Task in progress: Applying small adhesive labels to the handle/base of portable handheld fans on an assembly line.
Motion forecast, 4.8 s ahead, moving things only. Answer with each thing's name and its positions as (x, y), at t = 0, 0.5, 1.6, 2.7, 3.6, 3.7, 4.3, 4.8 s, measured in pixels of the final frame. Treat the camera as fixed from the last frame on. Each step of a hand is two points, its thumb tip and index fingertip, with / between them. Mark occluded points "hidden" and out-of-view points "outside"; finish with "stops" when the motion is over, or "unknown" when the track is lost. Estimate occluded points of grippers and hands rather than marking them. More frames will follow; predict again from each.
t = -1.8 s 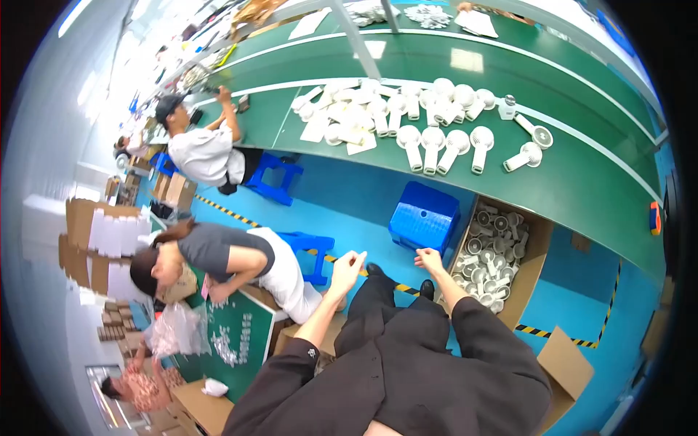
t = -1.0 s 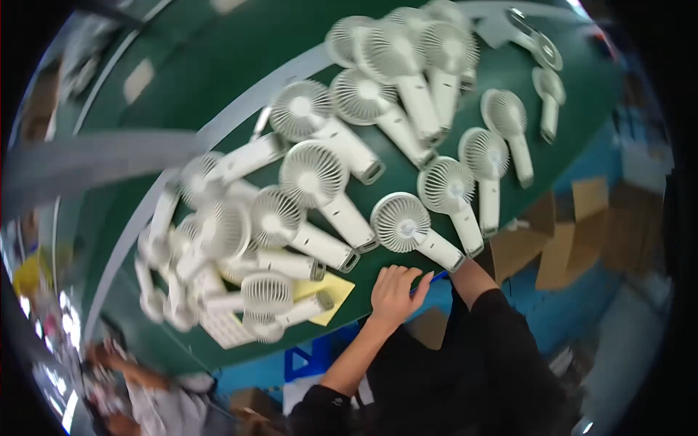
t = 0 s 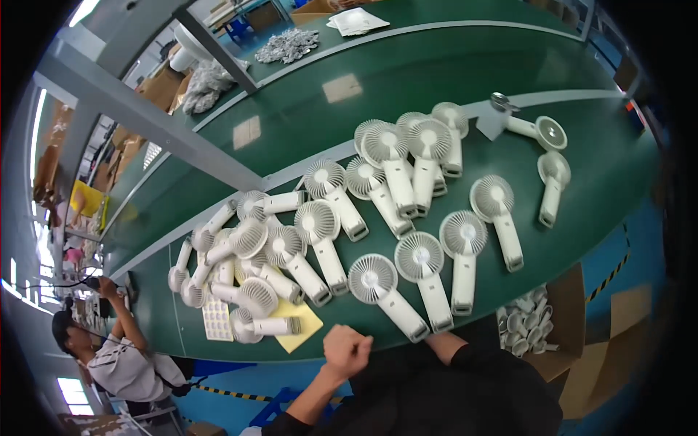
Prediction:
blue plastic stool: (413, 334) (409, 316) hidden hidden hidden hidden hidden hidden
left hand: (366, 335)/(362, 343) (352, 321)/(342, 315) (345, 348)/(345, 341) (350, 371)/(351, 366) (344, 309)/(340, 299) (347, 307)/(343, 299) (371, 397)/(363, 393) outside/(160, 427)
right hand: (390, 298)/(394, 281) (432, 273)/(433, 269) (457, 279)/(454, 272) (463, 312)/(459, 306) (447, 291)/(446, 281) (444, 286)/(443, 276) (474, 364)/(474, 362) unknown

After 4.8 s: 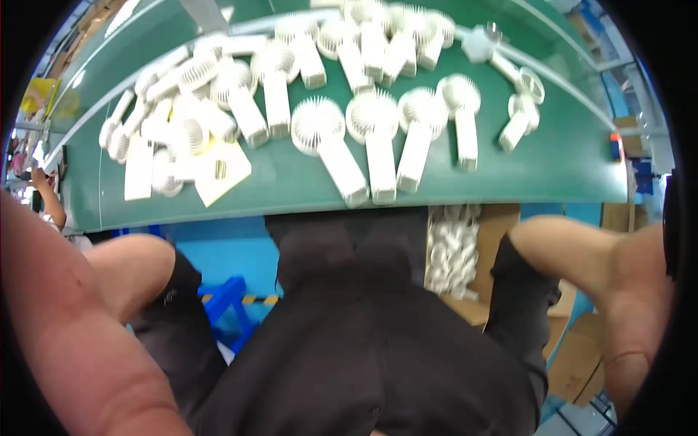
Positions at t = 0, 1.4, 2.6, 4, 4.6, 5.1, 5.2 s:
white handheld fan: (327, 145) (327, 145) (346, 156) (155, 41) (163, 23) stops
white handheld fan: (375, 138) (375, 138) (378, 45) outside stops
white handheld fan: (419, 132) (419, 132) (408, 48) outside stops
left hand: (68, 293)/(46, 254) (163, 115)/(156, 118) (352, 188)/(354, 167) (158, 52)/(157, 44) (111, 51)/(118, 64) (147, 173)/(139, 171) (151, 180)/(138, 180)
right hand: (648, 307)/(656, 271) (596, 44)/outside (398, 107)/(414, 82) outside (469, 90)/(460, 113) (389, 123)/(377, 124) (379, 124)/(372, 120)

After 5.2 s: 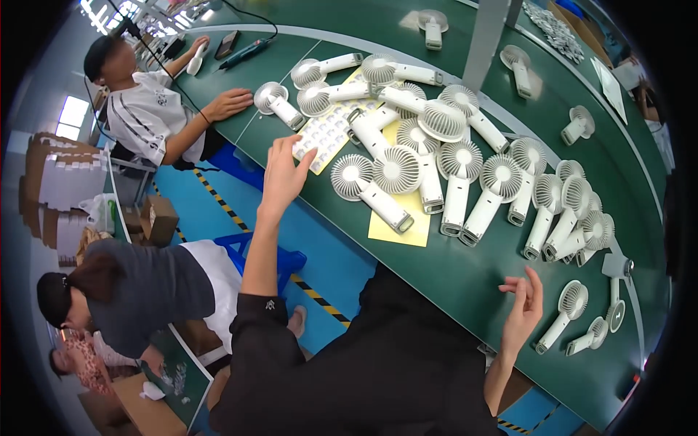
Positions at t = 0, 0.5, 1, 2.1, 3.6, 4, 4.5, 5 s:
yellow label sheet: (398, 216) (397, 216) (404, 233) (466, 294) (477, 232) (471, 230) (511, 266) (514, 286)
white handheld fan: (571, 209) (571, 209) (571, 209) (571, 209) (586, 257) (581, 280) (571, 268) (533, 253)
left hand: (318, 152)/(302, 137) (325, 154)/(299, 128) (396, 212)/(410, 168) (379, 214)/(376, 201) (493, 182)/(500, 181) (490, 175)/(498, 172) (535, 253)/(546, 232) (545, 275)/(537, 275)
right hand: (524, 281)/(521, 270) (404, 280)/(411, 251) (404, 305)/(409, 276) (510, 343)/(515, 336) (569, 266)/(571, 262) (566, 293)/(566, 282) (560, 291)/(557, 270) (522, 282)/(516, 257)

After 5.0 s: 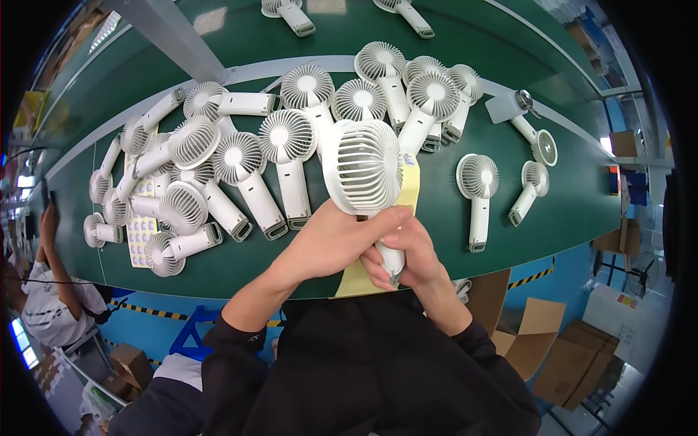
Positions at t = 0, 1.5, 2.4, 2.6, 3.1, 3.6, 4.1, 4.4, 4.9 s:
yellow label sheet: (376, 240) (238, 186) (324, 246) (323, 250) (318, 254) (315, 261) (282, 247) (276, 243) (275, 243)
white handheld fan: (371, 194) (377, 223) (358, 234) stops
left hand: (401, 209)/(399, 208) (166, 159)/(164, 125) (319, 234)/(317, 201) (317, 236)/(315, 216) (317, 235)/(322, 209) (322, 243)/(329, 215) (272, 219)/(278, 194) (260, 212)/(266, 194) (259, 213)/(264, 196)
right hand: (380, 233)/(358, 208) (369, 257)/(377, 243) (361, 219)/(365, 187) (351, 226)/(348, 200) (345, 233)/(342, 218) (349, 219)/(345, 207) (373, 213)/(374, 207) (361, 219)/(365, 216) (362, 220)/(367, 216)

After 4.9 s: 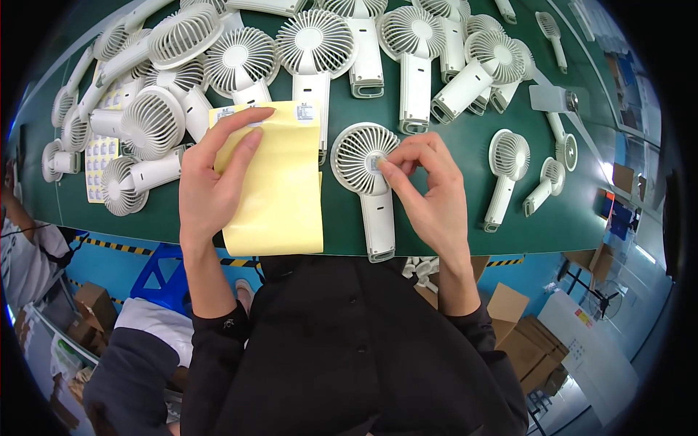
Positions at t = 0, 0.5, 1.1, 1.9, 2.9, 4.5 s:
yellow label sheet: (273, 180) (272, 179) (274, 179) (276, 139) (322, 112) (333, 153)
white handheld fan: (371, 184) (371, 184) (371, 184) (371, 184) outside hidden
white handheld fan: (359, 35) (359, 35) (359, 35) (359, 35) (359, 35) (391, 85)
left hand: (257, 137)/(268, 116) (258, 137)/(268, 116) (257, 136)/(268, 114) (240, 88)/(252, 66) (312, 43)/(330, 30) (338, 126)/(350, 78)
right hand: (386, 168)/(394, 165) (387, 168)/(393, 166) (385, 169)/(392, 167) (364, 212)/(395, 202) outside (375, 147)/(379, 97)

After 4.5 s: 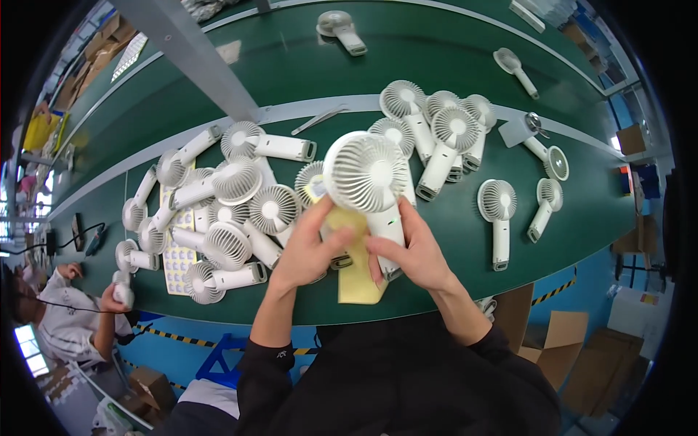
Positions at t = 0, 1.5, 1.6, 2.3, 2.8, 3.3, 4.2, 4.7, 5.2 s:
yellow label sheet: (351, 249) (294, 191) (275, 203) (341, 268) (345, 278) (345, 283) (352, 281) stops
white handheld fan: (372, 196) (370, 246) (394, 240) (374, 254) stops
left hand: (350, 231)/(350, 195) (229, 183)/(240, 163) (193, 193)/(198, 167) (333, 253)/(333, 231) (334, 268)/(344, 254) (345, 268)/(350, 254) (349, 261)/(357, 263) (342, 263)/(361, 257) (344, 264)/(360, 264)
right hand: (373, 239)/(371, 204) (367, 281)/(377, 261) (385, 271)/(392, 258) (394, 251)/(402, 242) (380, 260)/(376, 239) (384, 260)/(384, 236) (377, 261)/(378, 234) (383, 255)/(382, 233) (386, 252)/(383, 233)

